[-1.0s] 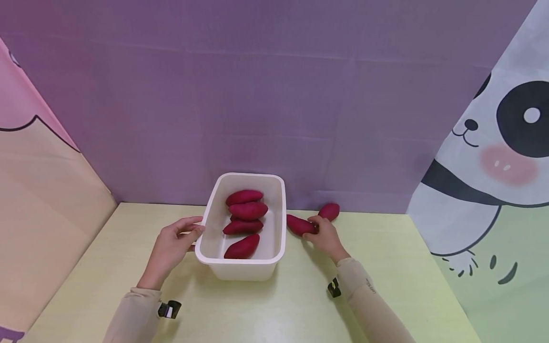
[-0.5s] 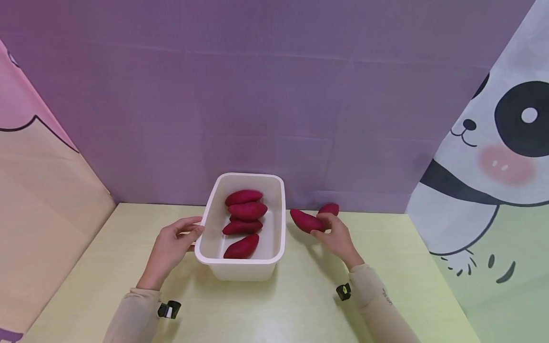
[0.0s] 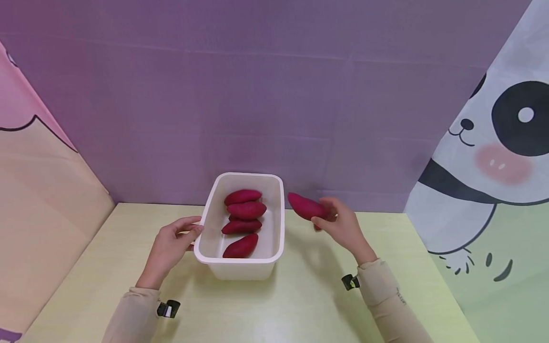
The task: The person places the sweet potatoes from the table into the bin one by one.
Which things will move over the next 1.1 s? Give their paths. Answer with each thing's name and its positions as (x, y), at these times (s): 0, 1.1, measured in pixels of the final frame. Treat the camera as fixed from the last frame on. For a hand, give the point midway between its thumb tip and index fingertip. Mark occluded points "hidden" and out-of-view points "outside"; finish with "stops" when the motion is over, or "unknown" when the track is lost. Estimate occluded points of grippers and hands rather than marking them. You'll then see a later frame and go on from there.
long purple-red sweet potato: (307, 208) (252, 184)
right hand: (307, 209) (253, 183)

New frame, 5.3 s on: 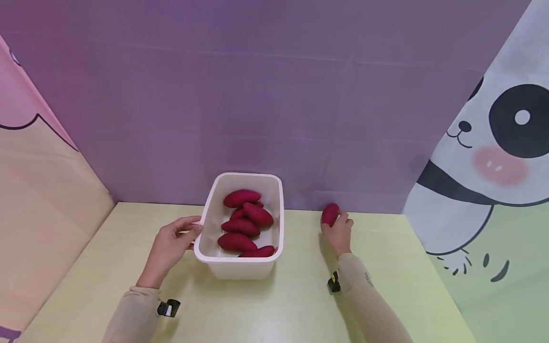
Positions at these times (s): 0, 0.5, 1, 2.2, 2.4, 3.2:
plump purple-red sweet potato: (330, 215) (331, 215) (330, 218) (314, 201) (302, 192) (247, 178)
right hand: (323, 217) (324, 216) (327, 220) (315, 204) (303, 195) (250, 176)

